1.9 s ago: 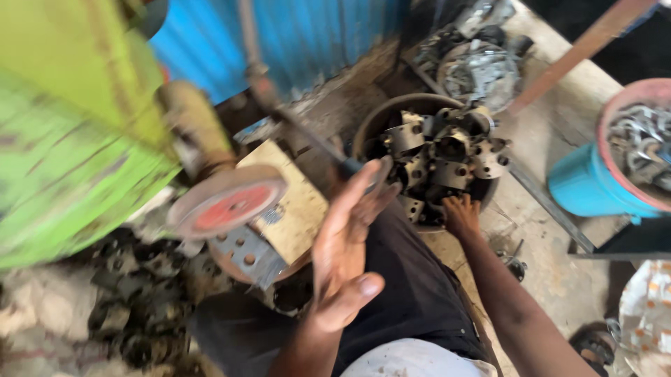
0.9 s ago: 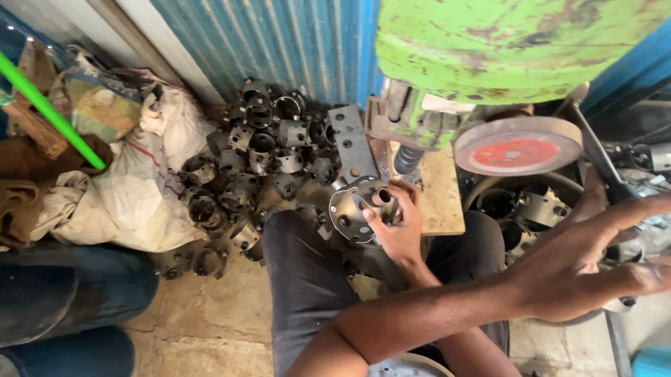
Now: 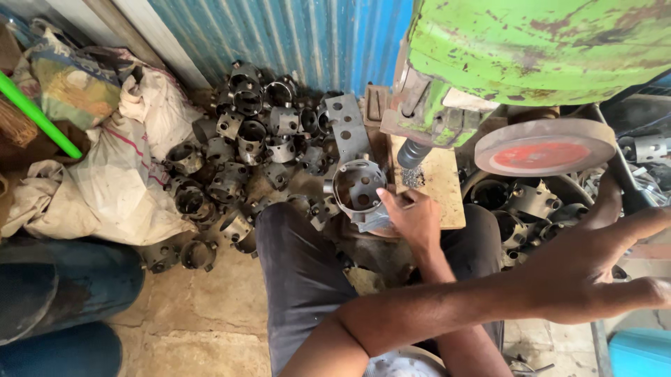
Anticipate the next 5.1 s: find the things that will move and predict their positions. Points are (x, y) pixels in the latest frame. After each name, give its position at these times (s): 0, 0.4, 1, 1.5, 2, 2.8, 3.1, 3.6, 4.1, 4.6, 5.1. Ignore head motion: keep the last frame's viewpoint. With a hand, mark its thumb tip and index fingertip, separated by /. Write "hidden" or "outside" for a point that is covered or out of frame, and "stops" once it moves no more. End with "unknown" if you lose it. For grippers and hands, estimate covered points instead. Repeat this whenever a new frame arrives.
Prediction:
metal ring with holes: (360, 186) (363, 186) (366, 183) (372, 172) stops
drill press feed lever with black grips: (602, 128) (595, 131) (594, 106) (607, 104) (604, 101) (593, 107) (591, 107) (582, 107) (581, 101) stops
left hand: (653, 294)/(651, 217) (647, 303)/(644, 229) (378, 210)/(372, 151) (385, 197)/(371, 144) stops
right hand: (382, 195)/(398, 204) (622, 196)/(579, 172) (559, 125)/(551, 100) (561, 137)/(570, 109) (567, 145)/(578, 91) (550, 121)/(567, 90) (553, 122)/(569, 92) (550, 120)/(569, 92) (548, 123)/(580, 82) (547, 120)/(579, 81) (548, 121)/(561, 92)

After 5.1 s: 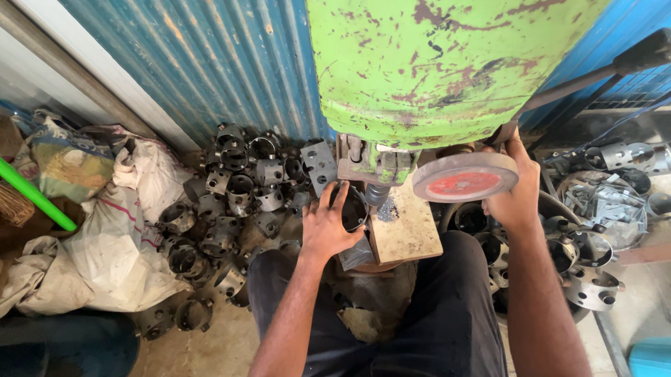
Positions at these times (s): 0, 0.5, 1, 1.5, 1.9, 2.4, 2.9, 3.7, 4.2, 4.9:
left hand: (361, 230)/(344, 182) (360, 229)/(345, 182) (359, 229)/(345, 182) (367, 236)/(336, 190) (368, 229)/(322, 193) (369, 226)/(335, 181) stops
right hand: (484, 150)/(491, 124) (484, 158)/(490, 122) (478, 155)/(488, 123) (495, 148)/(486, 146) (501, 145)/(492, 147) (488, 153)/(486, 148) (494, 162)/(492, 149) (483, 154)/(490, 132) (481, 155)/(487, 140) (500, 159)/(492, 153)

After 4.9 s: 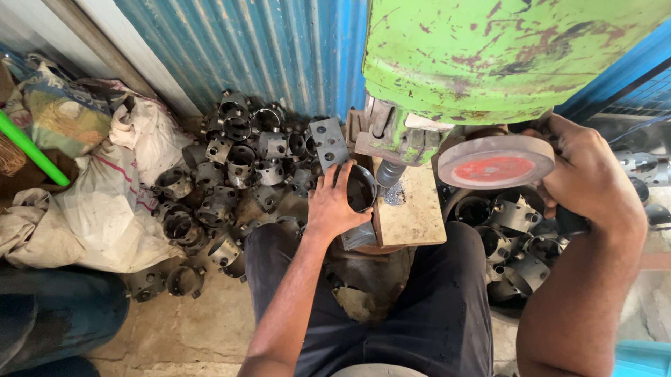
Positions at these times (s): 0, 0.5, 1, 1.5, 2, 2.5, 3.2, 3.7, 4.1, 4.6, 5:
drill press feed lever with black grips: (545, 121) (543, 125) (536, 127) (539, 125) (539, 125) (535, 128) (536, 127) (512, 120) (521, 112) (526, 120) (529, 124)
right hand: (525, 149)/(517, 143) (527, 152)/(518, 146) (506, 142)/(511, 137) (505, 138)/(509, 141) (512, 167)/(502, 163) (515, 167)/(509, 164) (514, 163)/(506, 157) (498, 173)/(508, 144) (495, 157)/(499, 138) (509, 167)/(510, 139) (498, 156)/(493, 145)

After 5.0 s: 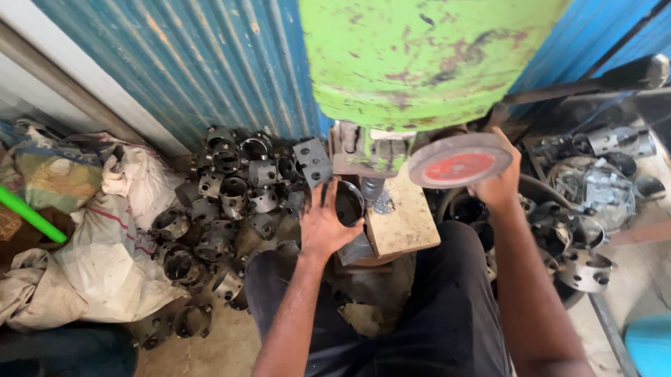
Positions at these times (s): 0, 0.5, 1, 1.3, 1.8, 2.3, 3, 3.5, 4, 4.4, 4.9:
left hand: (361, 223)/(333, 176) (362, 222)/(331, 175) (349, 231)/(333, 182) (362, 222)/(331, 174) (363, 219)/(332, 176) (363, 218)/(332, 176) (363, 218)/(333, 175) (360, 222)/(333, 175) (360, 223)/(336, 176) (360, 222)/(341, 176) (358, 210)/(317, 166)
right hand: (473, 151)/(466, 141) (514, 126)/(520, 142) (517, 132)/(507, 131) (514, 144)/(500, 130) (511, 164)/(488, 133) (503, 159)/(487, 130) (486, 160)/(475, 155) (486, 160)/(475, 136) (486, 160)/(488, 126) (478, 176)/(468, 155) (479, 169)/(475, 139)

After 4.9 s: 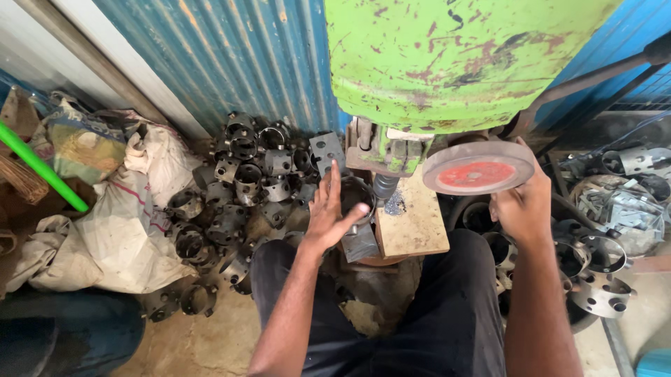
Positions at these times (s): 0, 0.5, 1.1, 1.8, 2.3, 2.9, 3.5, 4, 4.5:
left hand: (369, 209)/(332, 161) (366, 224)/(346, 172) (365, 225)/(353, 174) (358, 201)/(342, 169) (370, 225)/(354, 173) stops
right hand: (498, 179)/(498, 147) (497, 177)/(494, 154) (536, 193)/(581, 129) (600, 159)/(578, 123) (545, 177)/(534, 130) (532, 183)/(529, 135) (525, 170)/(526, 113) (520, 155)/(506, 133) (510, 154)/(516, 108)

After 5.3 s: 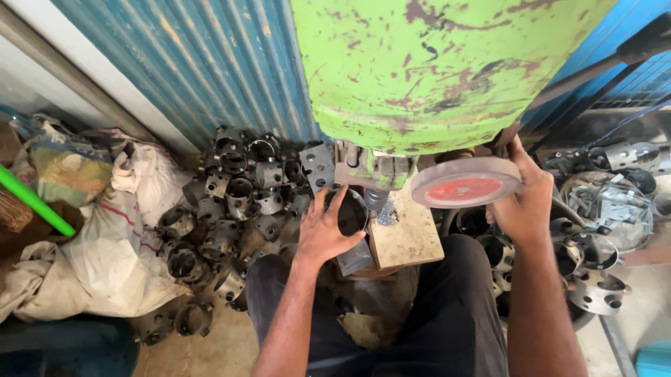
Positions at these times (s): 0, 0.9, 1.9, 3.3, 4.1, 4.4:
drill press feed lever with black grips: (507, 135) (508, 139) (502, 133) (531, 133) (524, 134) (522, 135)
metal ring with holes: hidden hidden hidden hidden (518, 253) (538, 263)
left hand: (361, 237)/(344, 186) (346, 243)/(344, 186) (353, 236)/(347, 186) (501, 304)/(470, 231) (602, 311)/(564, 224) (611, 312)/(582, 224)
right hand: (489, 169)/(502, 122) (488, 165)/(497, 135) (477, 160)/(498, 127) (572, 255)/(578, 225) (493, 244)/(542, 236) (514, 254)/(543, 253)

